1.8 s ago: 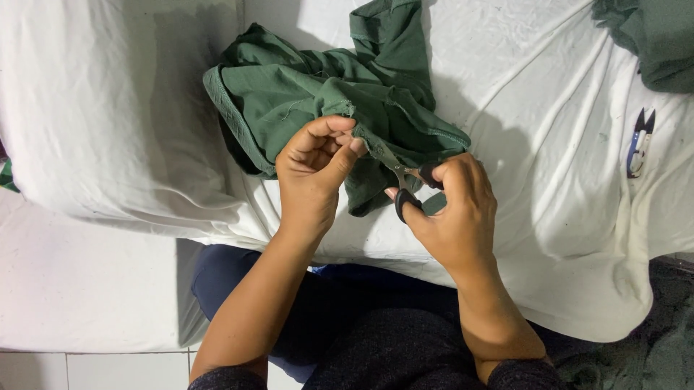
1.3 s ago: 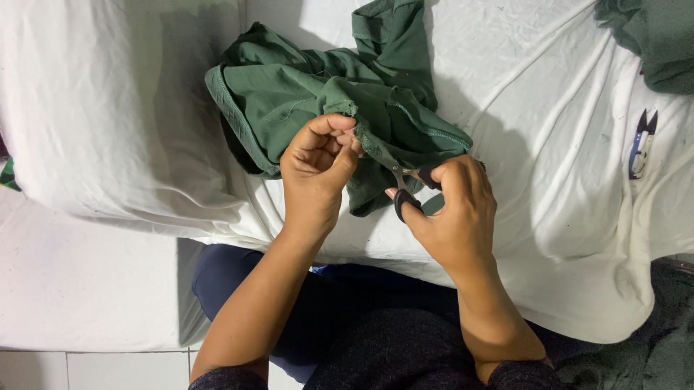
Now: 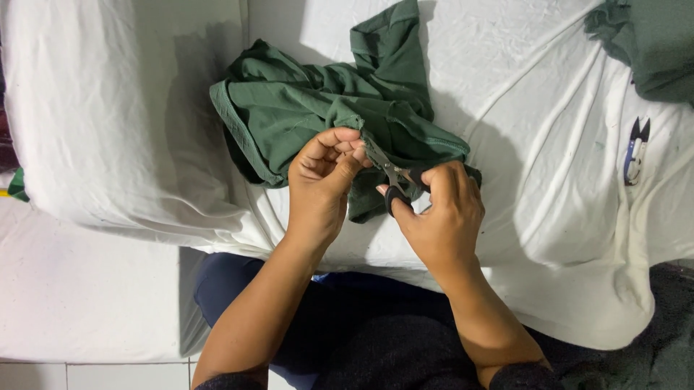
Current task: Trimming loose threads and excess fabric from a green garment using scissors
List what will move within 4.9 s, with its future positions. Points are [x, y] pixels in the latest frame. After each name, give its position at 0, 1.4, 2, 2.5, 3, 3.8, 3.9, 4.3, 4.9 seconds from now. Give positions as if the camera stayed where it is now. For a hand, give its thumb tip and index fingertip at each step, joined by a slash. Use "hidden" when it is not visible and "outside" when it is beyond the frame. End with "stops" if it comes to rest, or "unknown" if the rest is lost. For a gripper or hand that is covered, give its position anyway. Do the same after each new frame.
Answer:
black-handled scissors: [395, 173] [416, 167] [407, 167] [426, 163] [450, 167] [403, 137] [396, 135] [440, 143] [404, 172]
left hand: [363, 150]/[355, 133] [360, 149]/[353, 134] [370, 152]/[354, 134] [370, 152]/[354, 133] [371, 154]/[355, 133] [384, 169]/[367, 151] [394, 177]/[378, 146] [356, 144]/[347, 119] [360, 147]/[342, 133]
right hand: [405, 191]/[423, 188] [388, 184]/[422, 187] [394, 166]/[425, 149] [392, 156]/[435, 144] [414, 150]/[455, 145] [374, 151]/[418, 121] [378, 148]/[423, 123] [400, 145]/[445, 131] [366, 177]/[404, 159]

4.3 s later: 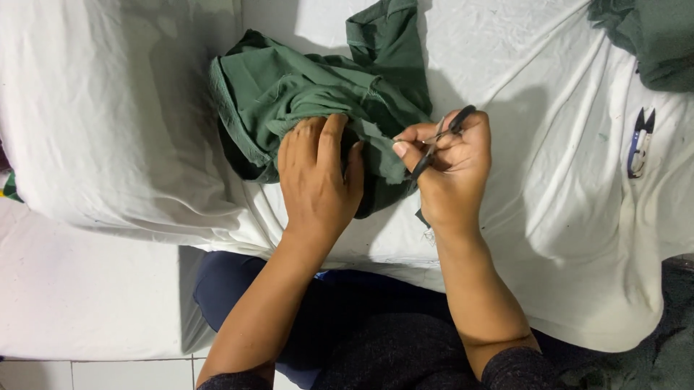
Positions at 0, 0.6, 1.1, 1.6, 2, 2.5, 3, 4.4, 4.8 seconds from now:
black-handled scissors: [438, 138] [401, 167] [440, 149] [416, 144] [401, 160] [397, 164] [400, 164] [405, 168] [465, 131]
left hand: [353, 139]/[342, 114] [357, 143]/[338, 129] [355, 145]/[339, 120] [355, 145]/[340, 122] [354, 146]/[340, 125] [354, 147]/[342, 126] [354, 148]/[341, 127] [369, 153]/[355, 128] [353, 147]/[359, 130]
right hand: [396, 140]/[443, 125] [363, 173]/[401, 154] [399, 167]/[435, 133] [403, 161]/[444, 158] [399, 177]/[434, 168] [407, 175]/[428, 167] [416, 162]/[425, 171] [382, 153]/[419, 144] [424, 125]/[464, 122]

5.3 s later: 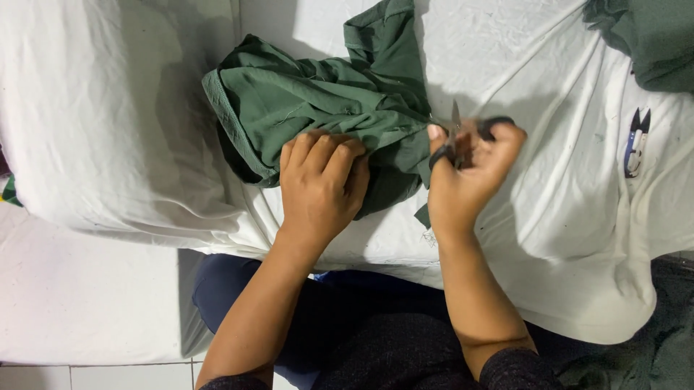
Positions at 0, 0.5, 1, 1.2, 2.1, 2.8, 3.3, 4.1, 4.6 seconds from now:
black-handled scissors: [458, 138] [447, 162] [456, 156] [453, 160] [407, 195] [401, 197] [426, 188] stops
left hand: [358, 148]/[361, 152] [410, 182]/[399, 175] [381, 150]/[378, 144] [374, 150]/[371, 144] [393, 171]/[395, 173] [391, 168]/[396, 178] [360, 157]/[364, 155] [358, 153]/[366, 153] [400, 167]/[402, 156]
right hand: [436, 123]/[488, 123] [418, 149]/[453, 149] [416, 170]/[443, 157] [416, 166]/[446, 155] [410, 200]/[426, 180] [411, 191]/[426, 176] [409, 191]/[434, 174] [416, 184]/[439, 171] [409, 180]/[435, 169]

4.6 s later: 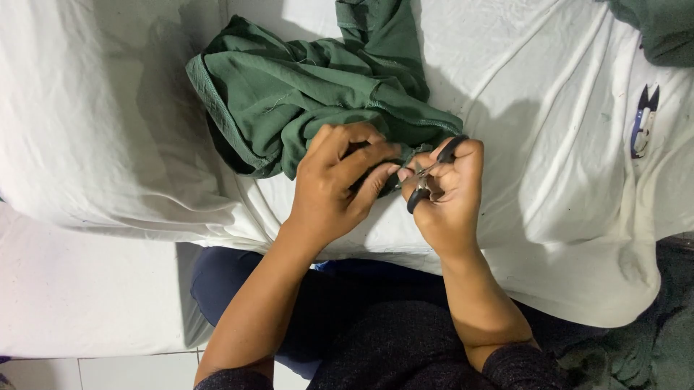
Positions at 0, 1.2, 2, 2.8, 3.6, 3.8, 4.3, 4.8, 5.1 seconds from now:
black-handled scissors: [425, 175] [490, 143] [469, 147] [423, 162] [479, 146] [470, 152] [471, 154] [443, 177] [470, 160]
left hand: [395, 157]/[397, 145] [384, 158]/[358, 139] [338, 126]/[330, 122] [358, 171]/[398, 135] [378, 157]/[374, 144] [401, 165]/[387, 151] [395, 167]/[395, 165] [402, 167]/[403, 169] [356, 149]/[361, 152]
right hand: [407, 169]/[433, 157] [451, 139]/[479, 136] [431, 144]/[463, 136] [373, 179]/[442, 141] [433, 174]/[466, 144] [426, 176]/[459, 151] [423, 174]/[456, 147] [410, 183]/[445, 168] [424, 180]/[458, 154]

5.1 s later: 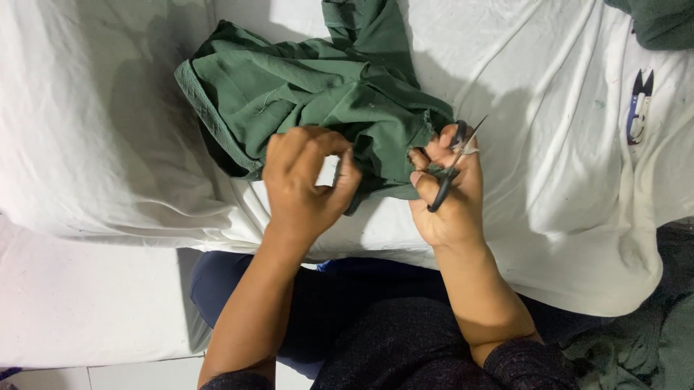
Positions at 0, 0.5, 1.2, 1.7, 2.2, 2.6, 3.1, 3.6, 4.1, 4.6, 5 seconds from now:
black-handled scissors: [461, 153] [490, 127] [427, 168] [472, 158] [449, 170] [433, 186] [409, 214] [406, 161] [456, 163] [461, 160] [442, 189]
left hand: [344, 147]/[349, 150] [374, 186]/[377, 174] [369, 156]/[382, 132] [333, 129]/[341, 105] [321, 132]/[329, 106] [327, 132]/[331, 103] [309, 126]/[316, 102] [306, 124]/[315, 107] [381, 160]/[332, 134] [344, 141]/[344, 132] [349, 143]/[342, 133]
right hand: [416, 175]/[449, 148] [438, 151]/[466, 131] [383, 150]/[442, 141] [421, 138]/[465, 137] [405, 144]/[433, 144] [374, 169]/[432, 161] [370, 228]/[395, 202] [377, 164]/[413, 155] [417, 158]/[452, 152] [421, 162]/[448, 156] [401, 159]/[452, 168]

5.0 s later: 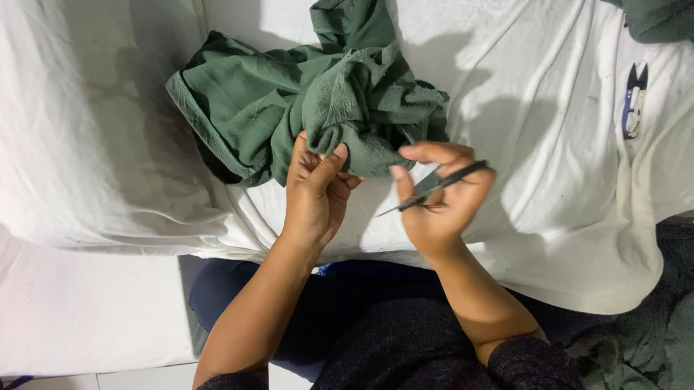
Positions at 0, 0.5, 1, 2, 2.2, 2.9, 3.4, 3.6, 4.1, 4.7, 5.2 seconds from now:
green garment: [317, 105] [314, 104] [315, 106] [313, 105] [318, 109] [321, 106] [389, 99] [372, 100] [374, 107] [373, 114] [372, 112]
black-handled scissors: [428, 192] [472, 183] [450, 169] [481, 172] [452, 167] [442, 146] [654, 161] [601, 114] [434, 103] [442, 108] [481, 96]
left hand: [338, 148]/[331, 139] [323, 144]/[315, 123] [318, 147]/[307, 118] [310, 142]/[294, 115] [371, 174]/[353, 145] [404, 208]/[424, 186] [282, 142]/[287, 115] [305, 138]/[319, 135] [342, 148]/[332, 105] [333, 144]/[316, 99] [330, 114]/[319, 83]
right hand: [388, 163]/[437, 170] [418, 165]/[453, 158] [407, 151]/[444, 139] [444, 157]/[482, 149] [416, 156]/[455, 148] [430, 149]/[459, 145] [631, 144]/[688, 131] [576, 113]/[616, 107] [424, 115]/[445, 77] [436, 114]/[455, 92] [445, 81]/[489, 83]

